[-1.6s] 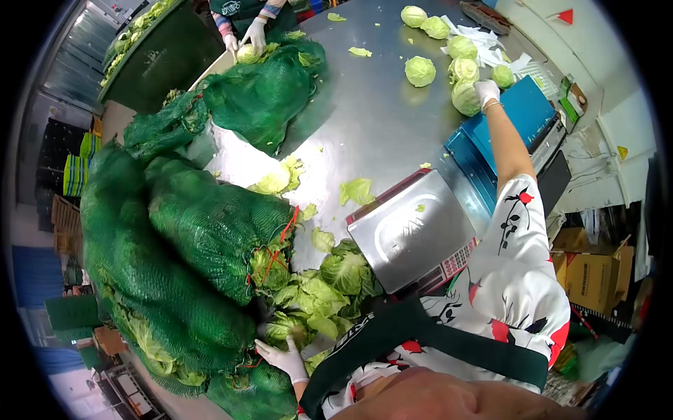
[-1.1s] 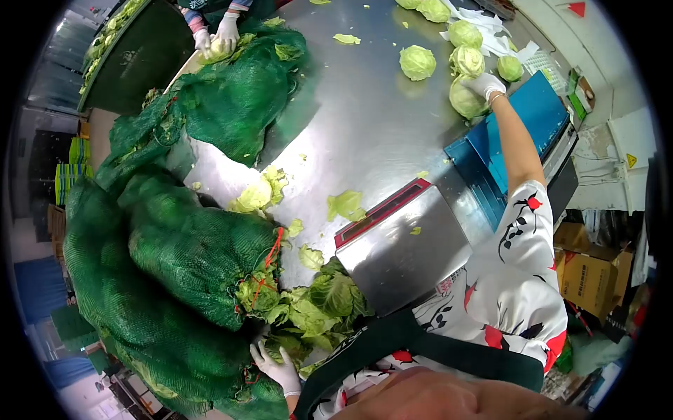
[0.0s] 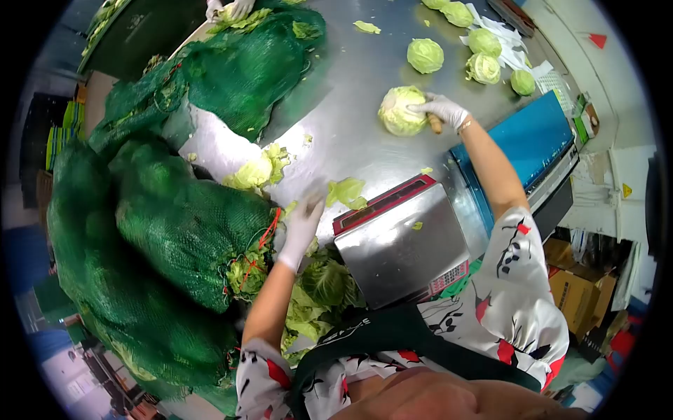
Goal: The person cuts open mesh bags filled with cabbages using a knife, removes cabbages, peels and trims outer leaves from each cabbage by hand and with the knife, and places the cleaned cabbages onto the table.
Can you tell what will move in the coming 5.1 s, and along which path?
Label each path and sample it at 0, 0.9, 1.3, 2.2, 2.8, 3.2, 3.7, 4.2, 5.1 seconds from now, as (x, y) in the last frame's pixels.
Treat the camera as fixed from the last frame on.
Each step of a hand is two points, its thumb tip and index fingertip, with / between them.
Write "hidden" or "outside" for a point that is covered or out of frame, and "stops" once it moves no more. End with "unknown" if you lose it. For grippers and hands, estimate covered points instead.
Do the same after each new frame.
curved knife with wooden handle: (434, 122) (313, 175) (295, 177) (302, 152) (306, 138) (306, 122) (324, 163) (351, 116) (311, 159)
pale green cabbage: (403, 110) (312, 180) (301, 173) (305, 210) (305, 215) (293, 223) (303, 211) (310, 221) (296, 202)
left hand: (323, 204)/(318, 190) (329, 198)/(280, 171) (318, 191)/(288, 168) (310, 237)/(274, 203) (320, 228)/(275, 212) (263, 230)/(294, 214) (275, 217)/(309, 201) (271, 216)/(297, 198) (311, 214)/(266, 198)
right hand: (411, 108)/(416, 102) (329, 184)/(327, 162) (311, 182)/(308, 156) (304, 187)/(301, 152) (308, 148)/(309, 142) (300, 140)/(301, 137) (326, 203)/(322, 170) (340, 139)/(343, 140) (314, 166)/(317, 167)

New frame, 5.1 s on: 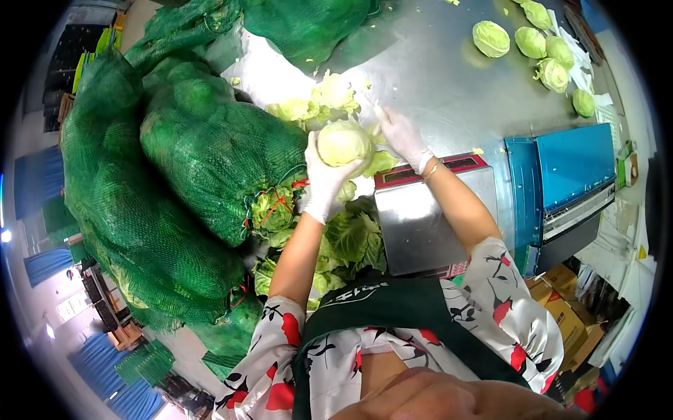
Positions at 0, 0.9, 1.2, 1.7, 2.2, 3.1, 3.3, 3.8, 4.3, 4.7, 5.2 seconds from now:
curved knife with wooden handle: (370, 105) (364, 127) (394, 105) hidden hidden (341, 211) (310, 262) (289, 267) (298, 257) (300, 248) (311, 240)
pale green cabbage: (344, 145) (364, 143) (363, 147) (349, 137) (435, 120) (545, 98) stops
round green cabbage: (267, 277) (267, 277) (267, 277) (267, 277) (267, 277) (267, 277) (267, 277) (272, 273) (285, 262) (284, 263) (283, 278)
left hand: (357, 161)/(312, 135) (380, 168)/(346, 131) (372, 171)/(334, 136) (312, 136)/(343, 124) (447, 112)/(435, 110) (298, 297)/(287, 284) (267, 313)/(260, 304) (284, 286)/(248, 265) (296, 280)/(265, 258) (295, 280)/(266, 255) (291, 296)/(267, 287)
right hand: (373, 112)/(374, 115) (373, 140)/(380, 128) (403, 118)/(399, 125) (382, 135)/(379, 148) (375, 157)/(372, 141) (337, 220)/(335, 209) (314, 268)/(309, 258) (302, 283)/(305, 277) (310, 270)/(318, 264) (315, 261)/(319, 252) (314, 277)/(295, 261)

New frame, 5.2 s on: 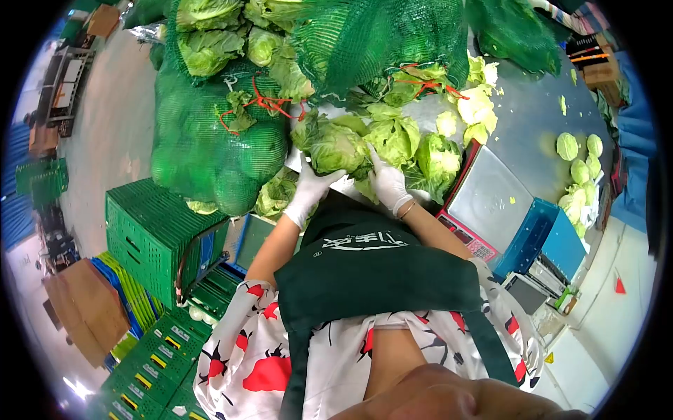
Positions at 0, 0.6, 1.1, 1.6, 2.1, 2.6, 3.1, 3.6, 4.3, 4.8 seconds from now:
curved knife with wooden handle: (390, 140) (404, 142) (356, 137) (361, 131) (366, 125) (370, 120) (339, 140) (351, 125) (345, 124) (342, 123)
left hand: (343, 171)/(305, 146) (327, 153)/(331, 146) (340, 152)/(318, 127) (329, 163)/(307, 149) (347, 174)/(317, 131) (344, 176)/(306, 134) (353, 168)/(314, 131) (330, 175)/(296, 138) (339, 173)/(316, 136) (337, 167)/(310, 135)
right hand: (371, 173)/(371, 143) (405, 164)/(411, 150) (352, 147)/(358, 133) (357, 151)/(358, 144) (368, 146)/(375, 130) (373, 122)/(378, 119) (347, 151)/(360, 135) (354, 138)/(357, 133) (337, 146)/(360, 120) (346, 134)/(355, 133)

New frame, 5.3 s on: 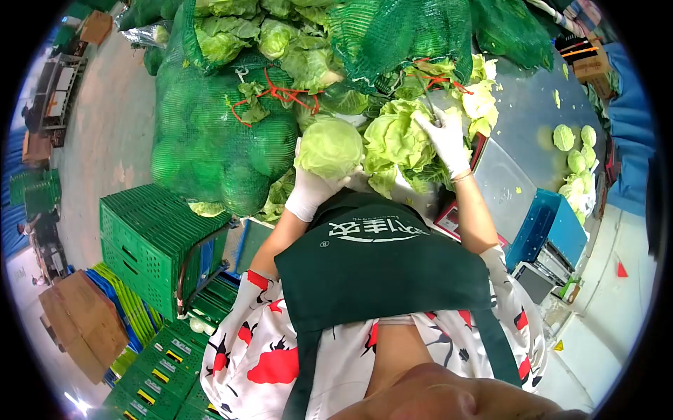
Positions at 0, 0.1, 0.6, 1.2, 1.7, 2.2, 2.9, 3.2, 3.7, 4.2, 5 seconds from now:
curved knife with wooden handle: (429, 103) (422, 101) (414, 139) (408, 110) (409, 138) (408, 152) (401, 113) (419, 106) (425, 121) (485, 84) (571, 38)
round green cabbage: (330, 148) (339, 142) (357, 134) (361, 129) (355, 138) (359, 139) (359, 140) (344, 138) (411, 145) (533, 144) (570, 173)
large green mesh bag of cabbages: (331, 34) (331, 34) (331, 34) (331, 34) (331, 34) (331, 34) (331, 34) (331, 34) (331, 34) (331, 34) outside
left hand: (307, 142)/(343, 131) (307, 134)/(349, 128) (321, 126)/(358, 121) (343, 151)/(342, 111) (329, 154)/(336, 120) (350, 165)/(341, 125) (349, 174)/(343, 125) (296, 147)/(334, 114) (381, 168)/(371, 128) (428, 156)/(427, 132) outside
right hand: (417, 118)/(430, 106) (410, 123)/(428, 99) (395, 137)/(406, 133) (385, 143)/(386, 123) (398, 139)/(396, 127) (386, 159)/(395, 126) (387, 153)/(386, 132) (398, 147)/(397, 146) (406, 160)/(404, 129) (550, 154)/(541, 141) (553, 46)/(540, 31)

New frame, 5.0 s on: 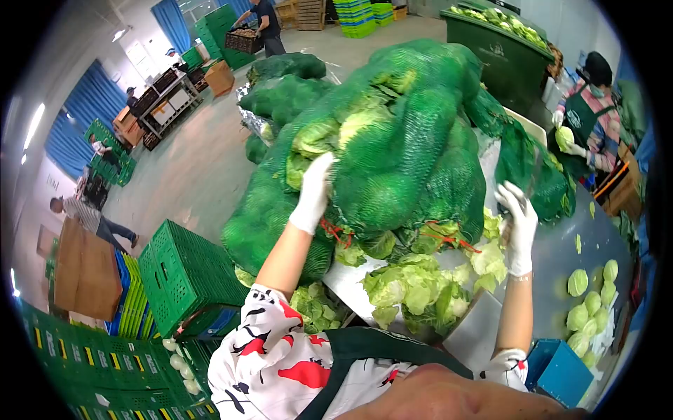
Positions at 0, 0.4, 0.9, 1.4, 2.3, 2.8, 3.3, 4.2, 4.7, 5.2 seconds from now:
curved knife with wooden handle: (532, 178) (381, 95) (351, 137) (442, 205) (424, 277) (416, 299) (411, 289) (422, 267) (403, 269) hidden
leafy green cabbage: (365, 126) (365, 132) (341, 153) (397, 165) (398, 278) (388, 288) (395, 281) (378, 286) stops
large green mesh bag of cabbages: (389, 136) (363, 200) stops
left hand: (327, 158)/(334, 153) (341, 152)/(360, 150) (342, 187)/(345, 165) (379, 211)/(356, 155) (387, 305)/(374, 258) (387, 311)/(373, 267) (401, 285)/(394, 270) (375, 288)/(351, 270) (373, 284)/(366, 272) (384, 283)/(371, 273)
right hand: (511, 193)/(508, 183) (369, 113)/(391, 114) (339, 158)/(354, 123) (413, 214)/(420, 197) (415, 294)/(408, 298) (412, 306)/(419, 296) (407, 306)/(415, 306) (424, 277)/(414, 286) (402, 279)/(406, 274) (388, 288)/(402, 282)

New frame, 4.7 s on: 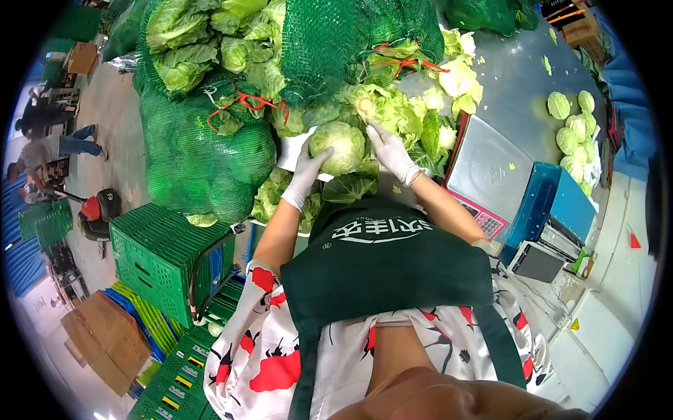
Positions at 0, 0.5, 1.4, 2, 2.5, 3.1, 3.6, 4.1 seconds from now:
curved knife with wooden handle: (363, 118) hidden hidden (332, 145) hidden hidden (337, 130) (318, 134)
leafy green cabbage: (338, 148) (340, 144) (321, 157) (335, 148) (350, 148) (313, 145) (327, 144) (325, 139)
left hand: (334, 150)/(318, 137) (347, 144)/(325, 137) (331, 165)/(292, 153) (352, 169)/(323, 138) (357, 175)/(328, 135) (321, 157)/(298, 151) (350, 161)/(297, 136) (348, 159)/(307, 131)
right hand: (368, 131)/(369, 122) (354, 148)/(367, 133) (389, 135)/(389, 127) (347, 153)/(348, 128) (368, 107)/(375, 106) (382, 125)/(383, 99) (348, 141)/(350, 126) (333, 141)/(330, 119)

